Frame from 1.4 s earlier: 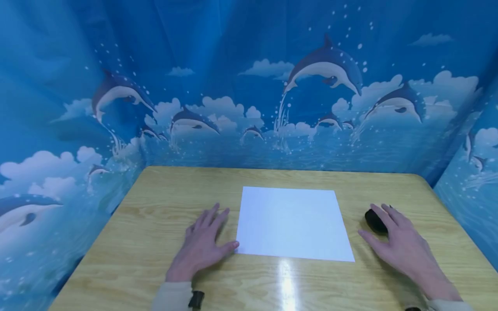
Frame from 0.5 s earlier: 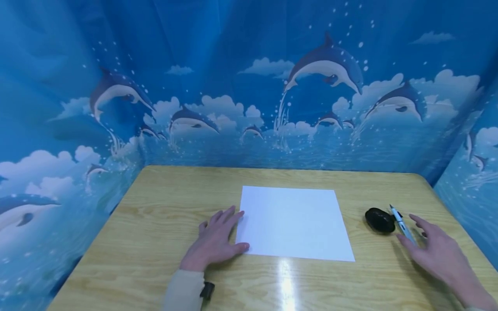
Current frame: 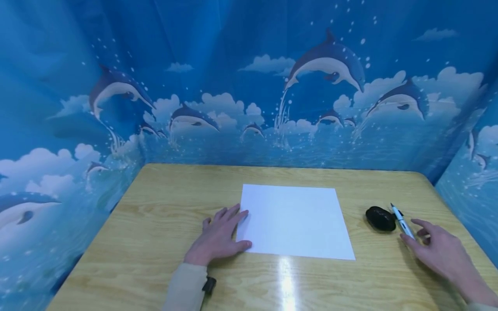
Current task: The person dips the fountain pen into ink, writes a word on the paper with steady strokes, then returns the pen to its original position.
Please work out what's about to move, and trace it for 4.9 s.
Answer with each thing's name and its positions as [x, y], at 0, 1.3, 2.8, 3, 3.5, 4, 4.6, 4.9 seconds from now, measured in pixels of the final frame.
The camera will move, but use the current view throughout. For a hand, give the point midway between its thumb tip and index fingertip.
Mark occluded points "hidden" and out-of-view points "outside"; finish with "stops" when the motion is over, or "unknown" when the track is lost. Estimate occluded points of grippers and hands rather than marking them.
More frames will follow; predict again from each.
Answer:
light blue fountain pen: [403, 223] [404, 220] [405, 233] [406, 232] [406, 231] [405, 227] stops
right hand: [408, 227] [409, 229] [406, 232] [404, 230] [403, 228] [400, 225] [397, 225] [394, 223]

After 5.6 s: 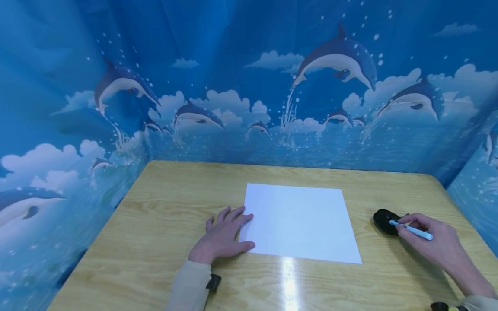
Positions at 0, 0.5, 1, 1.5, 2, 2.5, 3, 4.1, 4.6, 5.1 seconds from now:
light blue fountain pen: [411, 229] [407, 228] [409, 229] [412, 229] [412, 227] [397, 222] [374, 217] [341, 211] [329, 208] [318, 205]
right hand: [396, 227] [390, 224] [391, 225] [393, 221] [391, 217] [377, 213] [355, 210] [323, 205] [311, 204] [301, 201]

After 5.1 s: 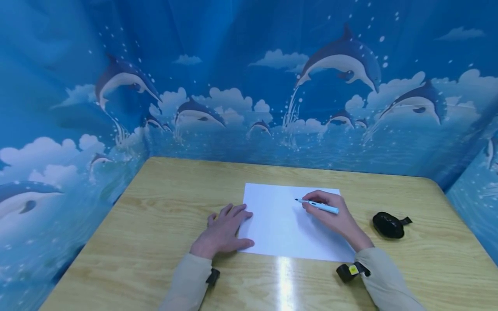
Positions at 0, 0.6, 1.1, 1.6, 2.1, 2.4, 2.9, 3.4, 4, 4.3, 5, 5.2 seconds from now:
light blue fountain pen: [318, 206] [302, 202] [291, 200] [283, 197] [275, 198] [272, 197] [269, 197] [269, 197] [270, 197] [271, 198] stops
right hand: [302, 202] [287, 200] [277, 199] [271, 197] [263, 197] [260, 197] [257, 197] [257, 197] [259, 199] [259, 199] stops

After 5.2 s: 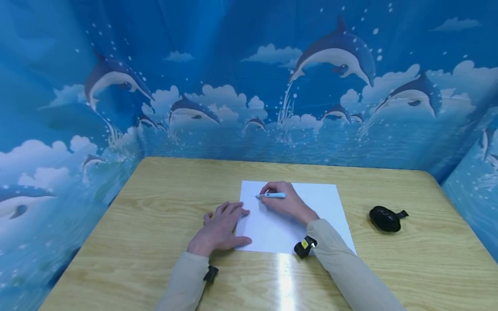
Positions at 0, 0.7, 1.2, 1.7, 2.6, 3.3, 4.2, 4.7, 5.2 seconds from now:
light blue fountain pen: [271, 195] [275, 196] [279, 197] [283, 196] [292, 198] [296, 198] [301, 198] stops
right hand: [260, 197] [263, 197] [267, 197] [271, 197] [279, 197] [283, 198] [288, 199] stops

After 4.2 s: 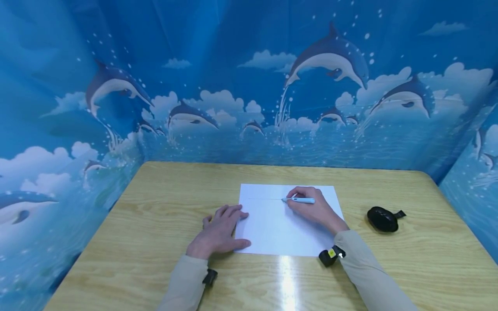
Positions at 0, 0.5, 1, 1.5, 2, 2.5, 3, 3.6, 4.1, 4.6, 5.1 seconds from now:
light blue fountain pen: [299, 200] [301, 200] [303, 200] [304, 200] [307, 201] [311, 201] [311, 201] [315, 202] [319, 203] [321, 202] [323, 203]
right hand: [286, 200] [289, 200] [290, 200] [292, 201] [294, 201] [298, 201] [299, 202] [302, 202] [305, 202] [308, 202] [310, 202]

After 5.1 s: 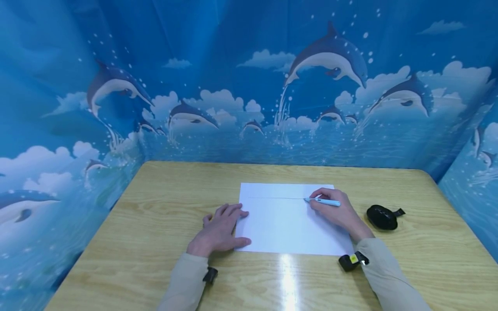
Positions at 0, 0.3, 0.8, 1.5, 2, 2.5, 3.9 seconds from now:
light blue fountain pen: [323, 201] [326, 202] [328, 202] [330, 202] [332, 203] [333, 202] [333, 195]
right hand: [310, 200] [313, 201] [315, 201] [317, 201] [319, 201] [320, 200] [318, 193]

